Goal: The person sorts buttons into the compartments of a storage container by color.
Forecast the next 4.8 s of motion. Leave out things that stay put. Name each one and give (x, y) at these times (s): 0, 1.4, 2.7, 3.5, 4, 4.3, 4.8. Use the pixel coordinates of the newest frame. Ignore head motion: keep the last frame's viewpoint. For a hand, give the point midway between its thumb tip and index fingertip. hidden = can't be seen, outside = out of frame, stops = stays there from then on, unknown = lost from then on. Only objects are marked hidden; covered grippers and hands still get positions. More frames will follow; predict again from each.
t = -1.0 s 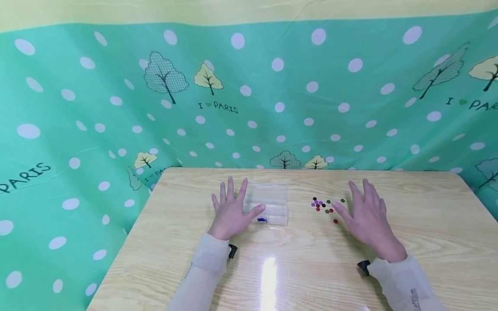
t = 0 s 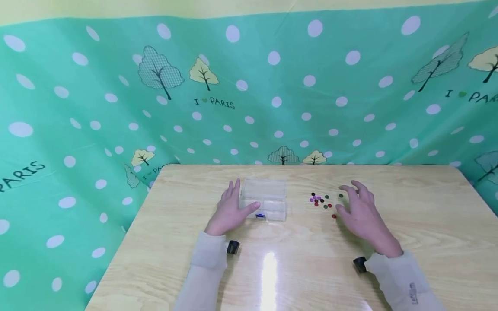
left hand: (246, 191) (251, 203) stops
right hand: (339, 196) (332, 216) (333, 217) (333, 218) (334, 219) (335, 218) (329, 212)

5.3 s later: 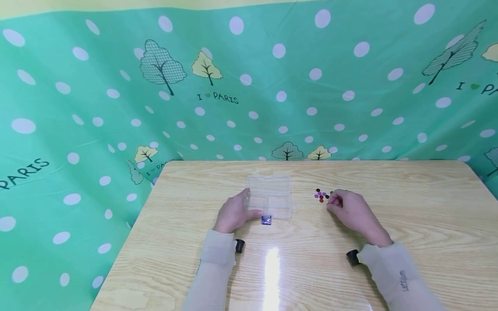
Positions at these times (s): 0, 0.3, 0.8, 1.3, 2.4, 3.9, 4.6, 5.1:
small red button: (328, 203) (322, 202) (314, 199) (303, 197) (283, 196) (275, 198) stops
right hand: (328, 206) (322, 204) (314, 201) (303, 198) (282, 199) (273, 200) (275, 199) (282, 198)

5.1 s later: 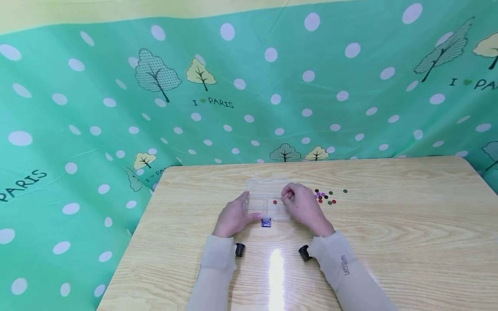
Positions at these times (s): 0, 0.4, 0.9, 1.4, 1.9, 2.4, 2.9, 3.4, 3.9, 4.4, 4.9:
right hand: (280, 199) (286, 197) (296, 197) (304, 196) (312, 197) (320, 197) (327, 197) (333, 198) stops

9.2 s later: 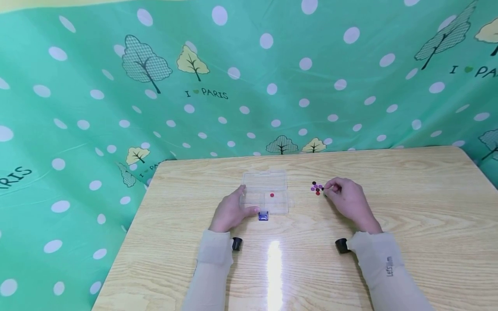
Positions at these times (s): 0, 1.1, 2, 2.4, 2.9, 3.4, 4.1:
small red button: (324, 190) (316, 189) (307, 191) (303, 191) (299, 191) (294, 191) (288, 192)
right hand: (324, 190) (316, 191) (307, 193) (303, 192) (298, 192) (293, 193) (287, 194)

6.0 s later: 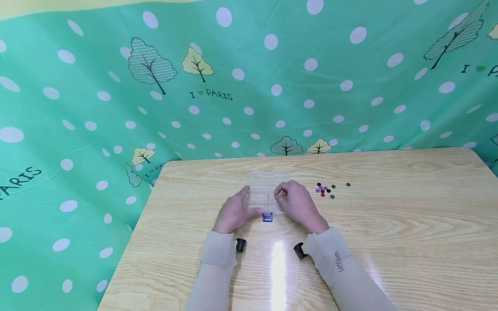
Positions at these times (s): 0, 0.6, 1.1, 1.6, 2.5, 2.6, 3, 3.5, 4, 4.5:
right hand: (274, 199) (278, 198) (283, 196) (292, 195) (309, 194) (311, 194) (316, 193) (321, 194) stops

